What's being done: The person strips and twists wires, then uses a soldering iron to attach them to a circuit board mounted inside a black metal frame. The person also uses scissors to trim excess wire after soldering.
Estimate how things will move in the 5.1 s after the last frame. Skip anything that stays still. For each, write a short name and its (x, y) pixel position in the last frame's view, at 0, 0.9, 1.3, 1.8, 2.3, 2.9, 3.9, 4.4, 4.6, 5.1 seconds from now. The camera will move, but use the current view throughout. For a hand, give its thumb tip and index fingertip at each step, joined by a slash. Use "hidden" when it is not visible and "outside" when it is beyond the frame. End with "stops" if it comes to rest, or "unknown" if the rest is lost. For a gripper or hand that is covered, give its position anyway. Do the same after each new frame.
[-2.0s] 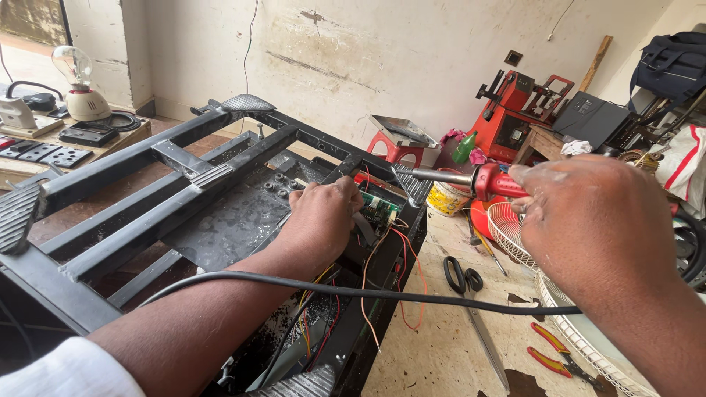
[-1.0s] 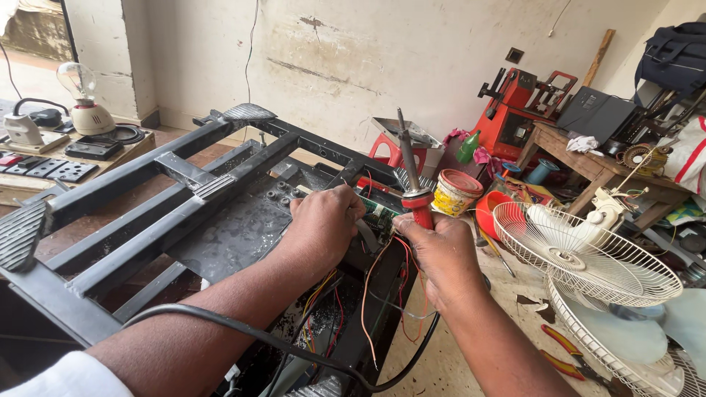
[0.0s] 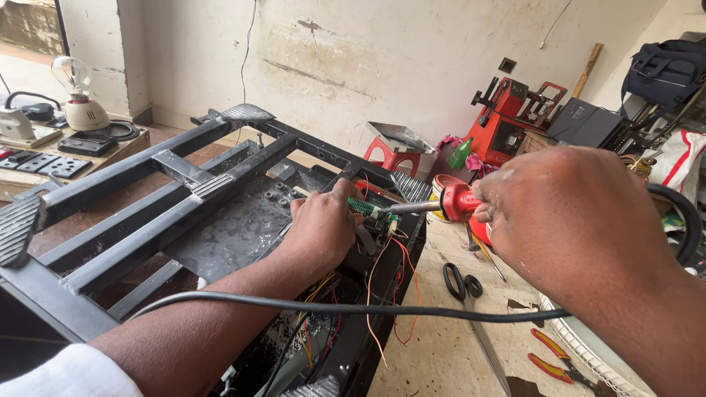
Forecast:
red-handled soldering iron: (455, 203) (438, 202) (430, 195) (416, 192) (420, 193) (454, 190) (415, 200) (418, 200) stops
left hand: (362, 219)/(355, 198) (361, 222)/(349, 201) (362, 222)/(350, 200) (360, 223)/(348, 200) (359, 223)/(345, 200) (360, 223)/(347, 200) (359, 222)/(352, 197) (336, 220)/(352, 183) (335, 215)/(348, 170) (313, 201)/(328, 144)
right hand: (493, 213)/(486, 196) (475, 202)/(468, 197) (476, 202)/(470, 202) (456, 197)/(452, 201) (461, 204)/(442, 207) (497, 217)/(499, 201) (395, 218)/(398, 214) (397, 215)/(398, 213) stops

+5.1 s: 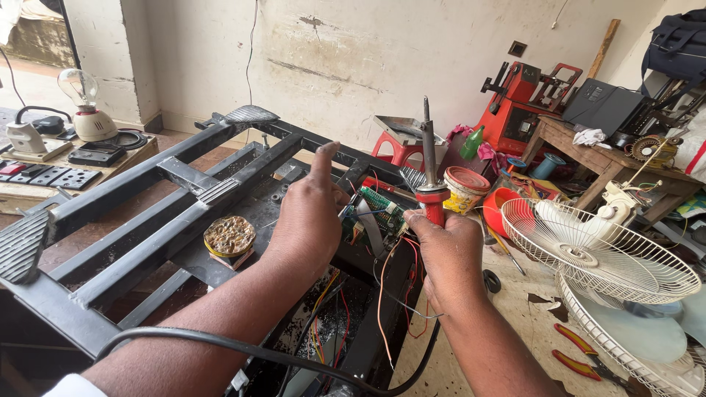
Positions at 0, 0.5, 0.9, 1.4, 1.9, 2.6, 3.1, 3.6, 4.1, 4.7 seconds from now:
red-handled soldering iron: (432, 196) (432, 199) (428, 198) (424, 198) (448, 187) (466, 214) (451, 214) stops
green circuit board: (379, 203) (379, 205) (377, 206) (385, 217) (387, 219) (385, 220) stops
left hand: (317, 206)/(330, 144) (356, 202)/(345, 192) (367, 213)/(368, 198) (374, 222)/(368, 220) (367, 227)/(366, 230) stops
right hand: (410, 215)/(410, 213) (410, 216)/(411, 212) (406, 216)/(405, 214) (402, 218)/(403, 220) (454, 204)/(451, 198) (503, 240)/(503, 224) (486, 230)/(481, 215) (480, 233)/(479, 217) (484, 229)/(482, 222) (480, 235)/(480, 223)

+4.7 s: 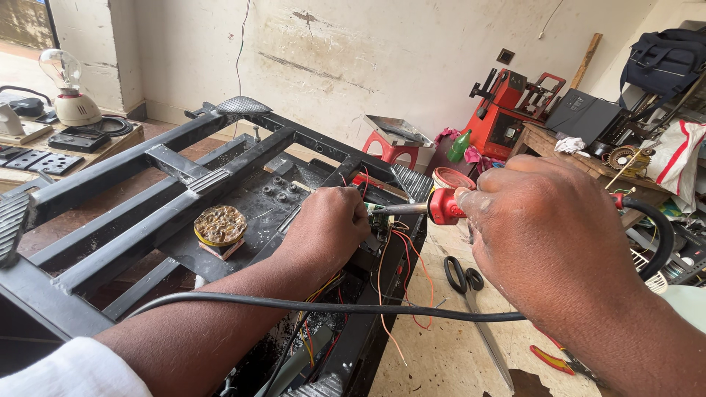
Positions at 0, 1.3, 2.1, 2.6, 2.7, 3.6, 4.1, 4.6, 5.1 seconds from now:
red-handled soldering iron: (442, 206) (443, 206) (455, 197) (503, 209) (496, 226) (499, 248) (449, 296) (456, 288) (475, 232)
right hand: (476, 227)/(476, 215) (476, 225)/(466, 207) (492, 214)/(483, 201) (512, 235)/(519, 225) (505, 247)/(510, 241) (495, 282)/(517, 263) (452, 326)/(460, 305) (459, 317)/(465, 300) (499, 267)/(499, 247)

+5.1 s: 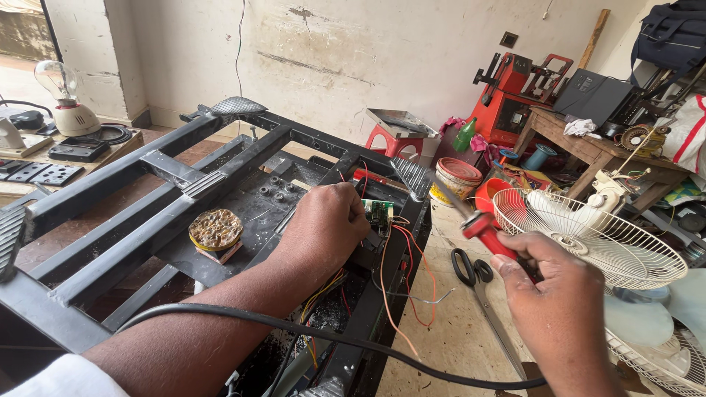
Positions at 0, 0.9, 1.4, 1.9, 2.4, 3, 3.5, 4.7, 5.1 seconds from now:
red-handled soldering iron: (479, 226) (456, 224) (454, 222) (453, 224) (452, 222) (447, 220) (446, 221) (448, 220) (453, 213)
right hand: (505, 263)/(505, 241) (520, 257)/(499, 241) (522, 257)/(496, 237) (521, 260)/(496, 241) (521, 258)/(496, 238) (512, 263)/(484, 239) (510, 266)/(485, 240) (513, 261)/(490, 241) (519, 256)/(492, 232)

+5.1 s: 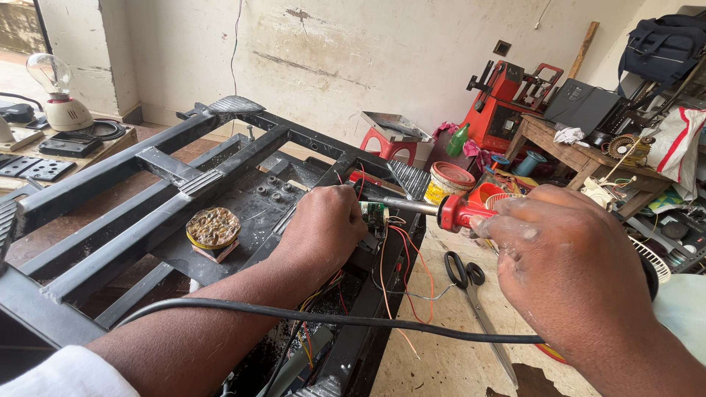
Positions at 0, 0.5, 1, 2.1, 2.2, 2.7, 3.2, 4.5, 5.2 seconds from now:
red-handled soldering iron: (452, 213) (504, 197) (457, 300) (452, 313) stops
thin gray wire: (417, 294) (417, 294) (417, 294) (417, 294) (417, 294) (417, 294) (417, 294) (417, 294) (403, 277)
red and orange wire pair: (417, 267) (417, 267) (417, 267) (417, 267) (417, 267) (417, 267) (417, 267) (425, 251) (417, 255)
left hand: (356, 225)/(349, 225) (356, 222)/(349, 221) (357, 224)/(351, 222) (355, 210)/(346, 213) (353, 210)/(347, 213) (343, 213)/(341, 211) (342, 215)/(340, 212) (339, 206)/(337, 206) (342, 212)/(339, 208)
right hand: (513, 256)/(488, 232) (541, 246)/(544, 220) (469, 327)/(478, 319) (373, 215)/(379, 202) (370, 212)/(379, 198) (372, 211)/(379, 203) (370, 211)/(379, 200) (427, 237)/(417, 232) (417, 253)/(414, 240)

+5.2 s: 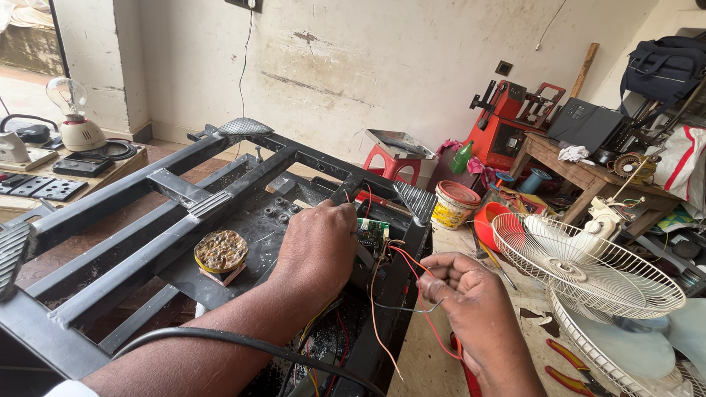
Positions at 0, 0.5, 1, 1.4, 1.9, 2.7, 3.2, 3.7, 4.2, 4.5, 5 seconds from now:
thin gray wire: (408, 309) (408, 308) (413, 312) (432, 314) stops
red and orange wire pair: (422, 282) (429, 295) stops
left hand: (346, 237)/(344, 233) (346, 236)/(344, 234) (352, 234)/(348, 230) (419, 332)/(416, 314) (414, 316)/(412, 308) (412, 316)/(408, 310) (413, 310)/(419, 300) (409, 304)/(412, 298) stops
right hand: (422, 280)/(420, 266) (433, 309)/(428, 302) (441, 315)/(435, 307) (448, 310)/(439, 306) (455, 308)/(445, 297) (449, 312)/(441, 306) (447, 314)/(439, 311) (441, 324)/(439, 305) (449, 310)/(435, 305) (450, 307)/(435, 305) (478, 316)/(465, 304)

